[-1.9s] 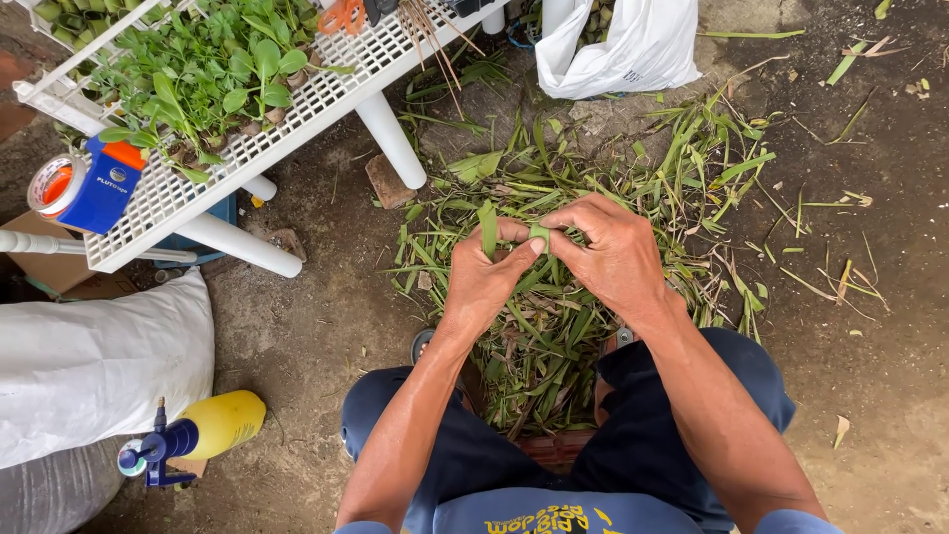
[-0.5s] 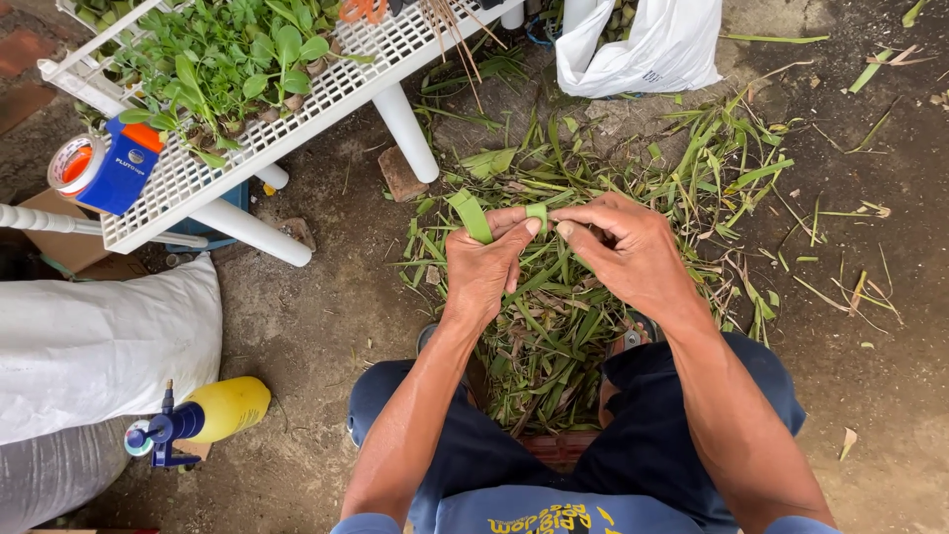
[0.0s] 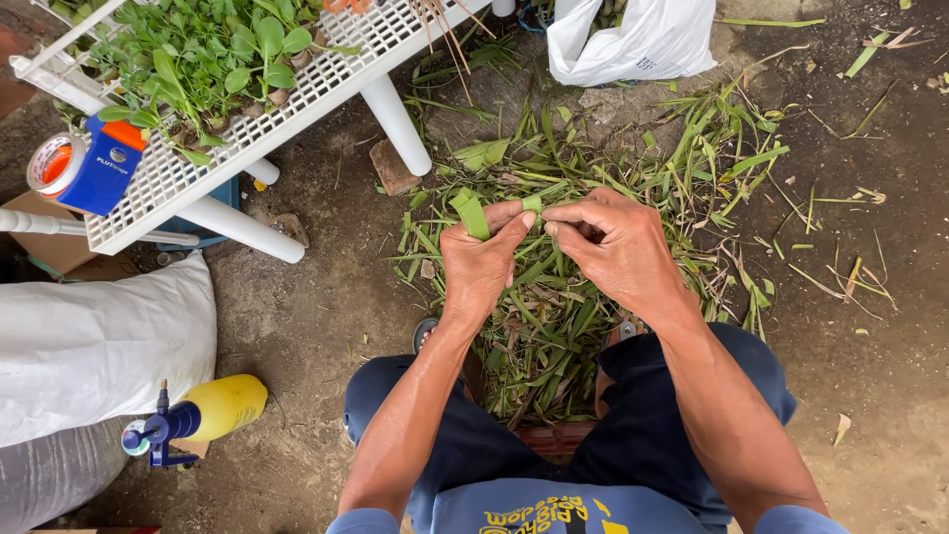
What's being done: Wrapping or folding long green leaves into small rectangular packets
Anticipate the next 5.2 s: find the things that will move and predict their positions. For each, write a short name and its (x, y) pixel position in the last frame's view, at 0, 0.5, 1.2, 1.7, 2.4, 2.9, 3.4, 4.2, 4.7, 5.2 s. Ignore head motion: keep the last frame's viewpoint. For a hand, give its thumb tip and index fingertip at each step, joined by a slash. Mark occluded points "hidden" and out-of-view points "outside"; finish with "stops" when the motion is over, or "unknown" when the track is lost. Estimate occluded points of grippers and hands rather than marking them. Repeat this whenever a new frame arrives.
green leaf strip: (531, 205) (543, 207) (540, 216) (535, 231) (534, 199) (520, 174) hidden hidden hidden hidden
green leaf strip: (472, 215) (504, 230) (483, 229) (480, 227) (521, 221) (513, 213) outside (538, 218) (573, 251) (562, 224)
green leaf strip: hidden hidden hidden hidden hidden hidden hidden (506, 228) (524, 234) (500, 220)
left hand: (529, 223)/(524, 206) (535, 222)/(538, 208) (539, 225)/(539, 219) (534, 232)/(537, 231) (522, 217)/(530, 206) (507, 192)/(512, 183) outside (544, 211)/(544, 207) (571, 260)/(563, 256) (538, 227)/(536, 185)
right hand: (562, 230)/(544, 212) (562, 227)/(545, 217) (572, 229)/(551, 217) (558, 233)/(537, 230) (551, 213)/(541, 205) (544, 169)/(541, 168) (586, 114)/(587, 114) (593, 194)/(589, 173) (601, 209)/(584, 198) (573, 231)/(571, 205)

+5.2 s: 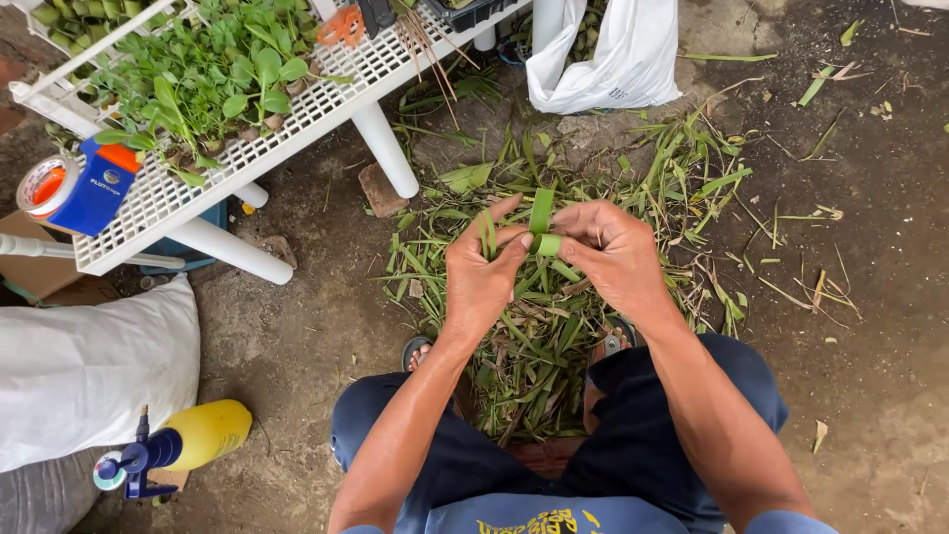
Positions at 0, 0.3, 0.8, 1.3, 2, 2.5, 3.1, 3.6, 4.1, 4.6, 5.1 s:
green leaf strip: (546, 237) (548, 240) (537, 243) (543, 238) (517, 225) (526, 232) (536, 226) (538, 251) (536, 233) (526, 228) (456, 173)
green leaf strip: (488, 234) (498, 244) (480, 233) (493, 237) (456, 227) (498, 252) (479, 237) (484, 257) (485, 242) (474, 226) (436, 222)
left hand: (523, 241)/(520, 201) (530, 249)/(539, 217) (535, 246)/(525, 229) (539, 253)/(533, 242) (515, 231)/(512, 223) (519, 237)/(526, 221) (532, 238)/(531, 229) (536, 254)/(537, 250) (536, 248)/(538, 239) (522, 242)/(526, 234) (444, 190)/(457, 178)
right hand: (556, 243)/(553, 219) (546, 240)/(550, 224) (548, 240)/(543, 230) (544, 238)/(550, 229) (544, 245)/(529, 221) (547, 245)/(531, 230) (560, 239)/(546, 230) (560, 255)/(544, 250) (555, 246)/(540, 235) (549, 235)/(537, 226) (636, 161)/(633, 163)

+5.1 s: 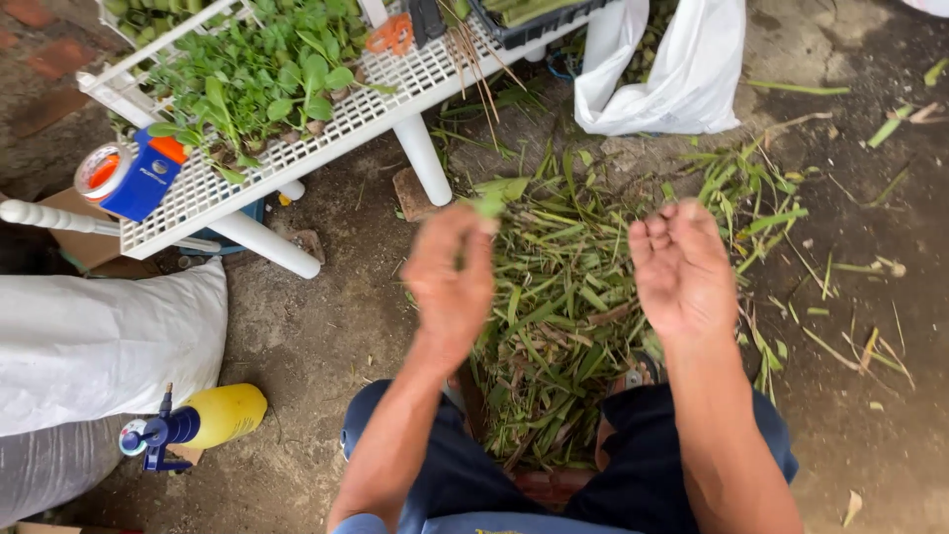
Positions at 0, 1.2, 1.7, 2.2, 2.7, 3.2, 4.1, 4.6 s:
green leaf strip: (461, 255) (542, 250) (546, 266) (578, 311) (579, 313) (581, 316) (584, 277) (586, 282)
left hand: (473, 223)/(488, 213) (548, 239)/(566, 235) (547, 261)/(555, 259) (584, 312)/(590, 305) (584, 312)/(591, 306) (587, 318)/(594, 309) (566, 283)/(562, 232) (577, 294)/(581, 252)
right hand: (680, 210)/(677, 211) (561, 302)/(548, 300) (597, 280)/(593, 261) (606, 267)/(601, 254) (609, 265)/(596, 261) (612, 266)/(600, 264) (584, 282)/(591, 271) (585, 280)/(591, 271)

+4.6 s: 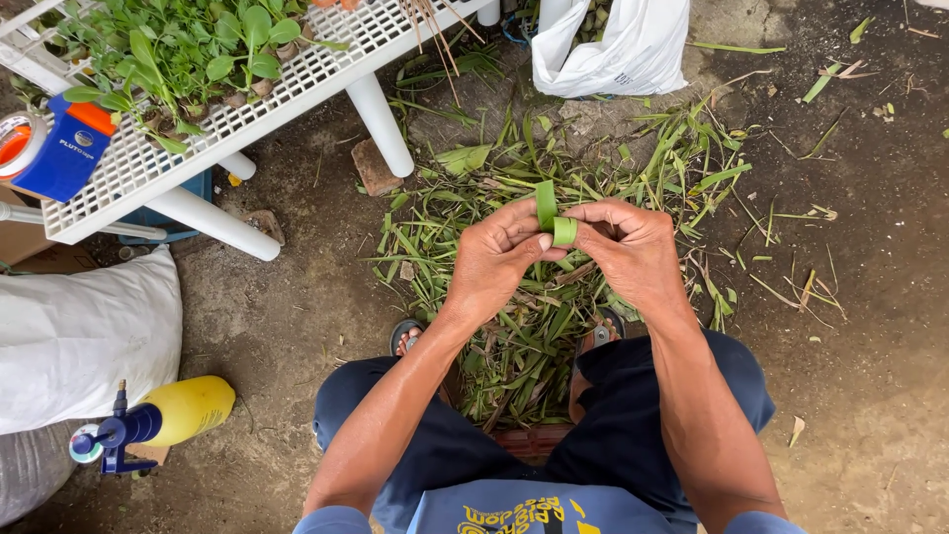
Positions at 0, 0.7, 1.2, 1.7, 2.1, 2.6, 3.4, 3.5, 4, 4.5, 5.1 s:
green leaf strip: (559, 227) (549, 236) (557, 238) (555, 237) (556, 233) (558, 236) (552, 228) (552, 227) (546, 216) (535, 205) (547, 212)
left hand: (551, 240)/(552, 199) (541, 232)/(549, 207) (547, 234)/(558, 216) (561, 237)/(551, 220) (561, 243)/(555, 237) (554, 244)/(550, 236) (554, 236)/(549, 230) (554, 238)/(550, 230) (550, 230)/(544, 220) (541, 221)/(533, 209) (542, 223)/(545, 213)

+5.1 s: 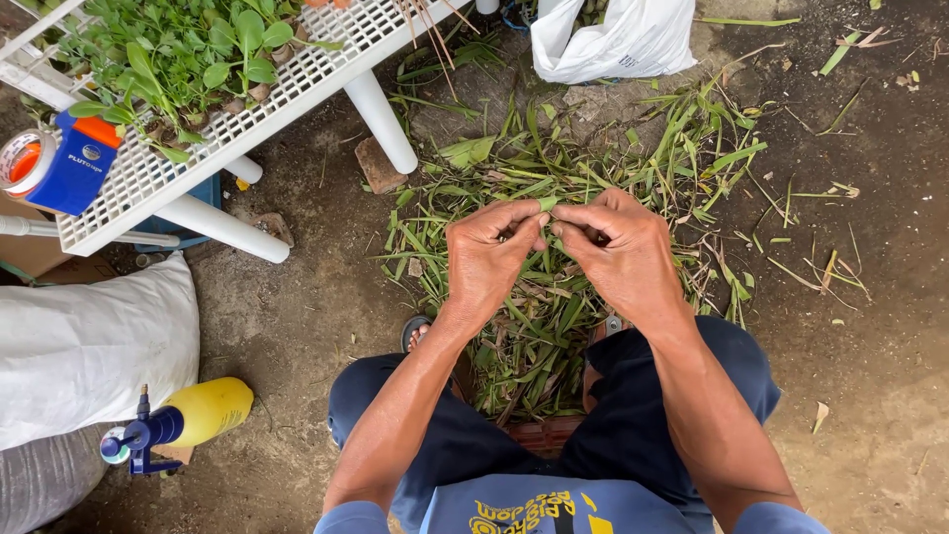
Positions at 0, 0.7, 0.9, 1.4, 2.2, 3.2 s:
green leaf strip: (547, 205) (542, 201) (543, 205) (549, 209) (557, 231) (556, 208)
left hand: (542, 216)/(545, 205) (537, 216)/(536, 200) (540, 218)/(536, 202) (550, 224)/(544, 209) (557, 237)/(559, 231) (552, 224)/(555, 216)
right hand: (567, 229)/(555, 207) (570, 230)/(556, 213) (572, 228)/(555, 214) (578, 230)/(562, 219) (588, 237)/(567, 232) (577, 222)/(568, 216)

